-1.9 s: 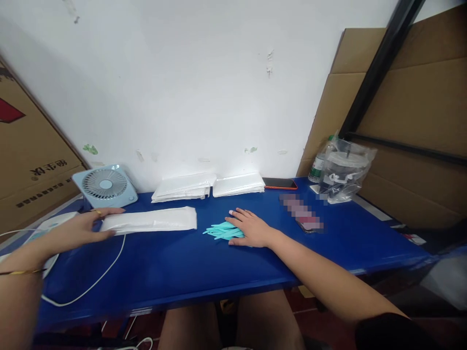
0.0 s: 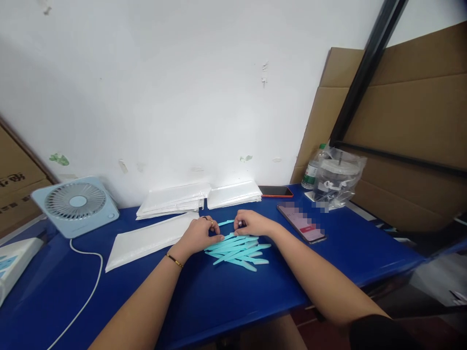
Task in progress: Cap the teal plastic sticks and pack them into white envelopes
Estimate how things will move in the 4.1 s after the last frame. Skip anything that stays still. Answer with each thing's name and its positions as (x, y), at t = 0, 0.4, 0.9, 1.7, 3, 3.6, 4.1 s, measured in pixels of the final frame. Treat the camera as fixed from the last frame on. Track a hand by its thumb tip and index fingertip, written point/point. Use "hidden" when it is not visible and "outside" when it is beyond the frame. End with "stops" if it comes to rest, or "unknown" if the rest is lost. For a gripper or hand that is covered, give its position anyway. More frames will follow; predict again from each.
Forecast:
left hand: (223, 237)/(219, 235) (220, 228)/(217, 232) (217, 226)/(215, 226) (221, 229)/(218, 230) (218, 228)/(216, 229) (227, 240)/(222, 244) (223, 231)/(220, 235)
right hand: (236, 234)/(236, 230) (237, 228)/(239, 226) (244, 221)/(245, 219) (251, 230)/(251, 227) (248, 224)/(249, 222) (250, 237)/(250, 235) (241, 232)/(243, 229)

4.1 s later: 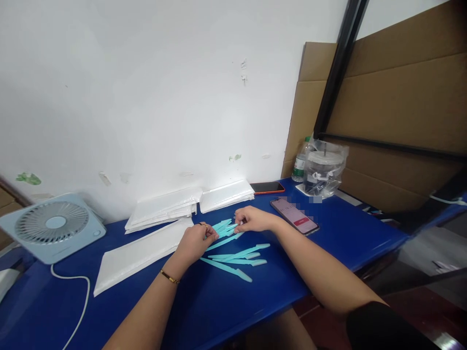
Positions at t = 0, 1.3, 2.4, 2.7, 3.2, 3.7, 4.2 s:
left hand: (217, 235)/(215, 240) (232, 250)/(226, 248) (219, 239)/(217, 243) (230, 254)/(225, 249) (216, 235)/(212, 237) (226, 244)/(223, 246) (216, 230)/(217, 236)
right hand: (236, 235)/(239, 230) (266, 250)/(261, 244) (248, 238)/(249, 236) (249, 221)/(250, 221) (248, 227)/(250, 226) (244, 221)/(239, 220) (244, 215)/(240, 214)

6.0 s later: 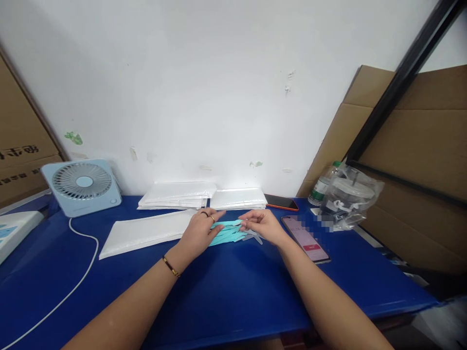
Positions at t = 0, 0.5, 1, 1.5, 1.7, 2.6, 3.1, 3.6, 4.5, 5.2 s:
bunch of teal plastic sticks: (226, 235) (233, 240) (233, 258) stops
teal plastic stick: hidden hidden hidden (229, 239) (226, 237) (226, 227) (227, 232) (225, 220) stops
left hand: (224, 224)/(226, 213) (237, 259)/(235, 234) (226, 243)/(229, 243) (224, 239)/(221, 245) (222, 237)/(220, 242) (224, 229)/(225, 238) (227, 234)/(219, 244) (223, 243)/(221, 240) (220, 236)/(219, 239) (219, 232)/(219, 237)
right hand: (245, 222)/(241, 218) (239, 222)/(238, 220) (254, 219)/(253, 216) (251, 228)/(248, 227) (250, 224)/(248, 225) (243, 224)/(240, 214) (237, 233)/(232, 225) (247, 221)/(243, 221) (241, 235)/(241, 235) (242, 232)/(238, 232)

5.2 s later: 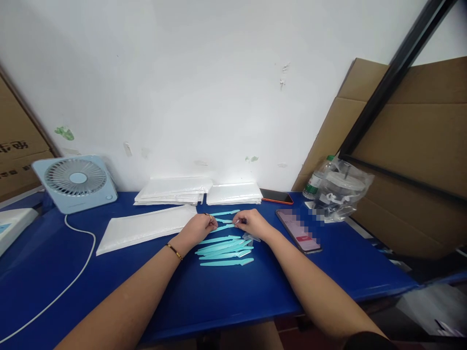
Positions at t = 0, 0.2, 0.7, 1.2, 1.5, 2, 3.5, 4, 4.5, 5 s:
left hand: (215, 226)/(215, 230) (218, 228)/(217, 231) (219, 236)/(216, 239) (217, 225)/(215, 228) (220, 226)/(217, 229) (220, 239)/(218, 240) (224, 241)/(219, 246) (224, 247)/(221, 247) (223, 241)/(220, 246) (224, 242)/(223, 244)
right hand: (237, 226)/(234, 225) (235, 225)/(232, 225) (258, 244)/(255, 240) (244, 227)/(242, 227) (236, 228)/(234, 228) (249, 238)/(246, 235) (250, 230)/(247, 230) stops

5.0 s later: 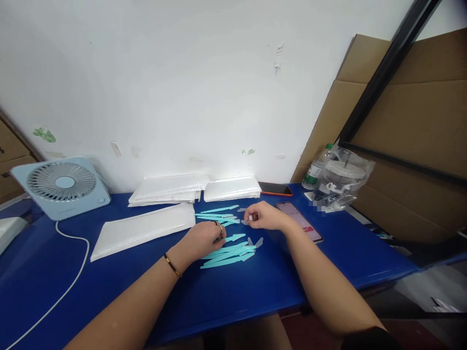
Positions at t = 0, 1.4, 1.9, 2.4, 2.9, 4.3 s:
left hand: (223, 240)/(222, 242) (227, 243)/(225, 238) (218, 221)/(218, 226) (217, 219)/(216, 224) (216, 219)/(215, 222) (221, 230)/(218, 232)
right hand: (251, 224)/(246, 224) (262, 249)/(255, 242) (249, 212)/(248, 211) (247, 218)/(245, 216) (250, 213)/(249, 213) (249, 219)/(246, 220)

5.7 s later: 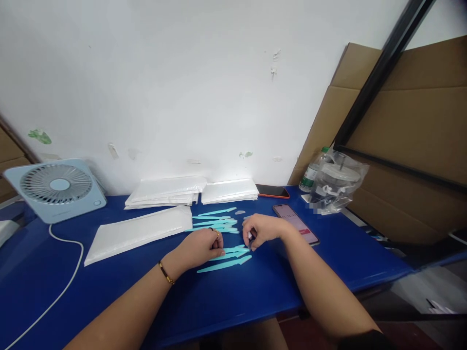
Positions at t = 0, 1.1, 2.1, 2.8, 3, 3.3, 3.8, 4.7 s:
teal plastic stick: hidden (221, 257) (221, 257) (222, 257) (222, 250) (222, 249) (219, 226) hidden
left hand: (225, 252)/(221, 252) (215, 229)/(215, 220) (210, 233)/(210, 238) (225, 254)/(222, 247) (221, 251)/(218, 253) (216, 248)/(217, 251) (211, 232)/(212, 238) (225, 267)/(224, 256)
right hand: (255, 252)/(248, 246) (247, 217)/(241, 215) (244, 228)/(240, 229) (253, 218)/(249, 216) (251, 221)/(249, 221) (249, 213)/(247, 214) (247, 210)/(248, 212) (245, 215)/(241, 213)

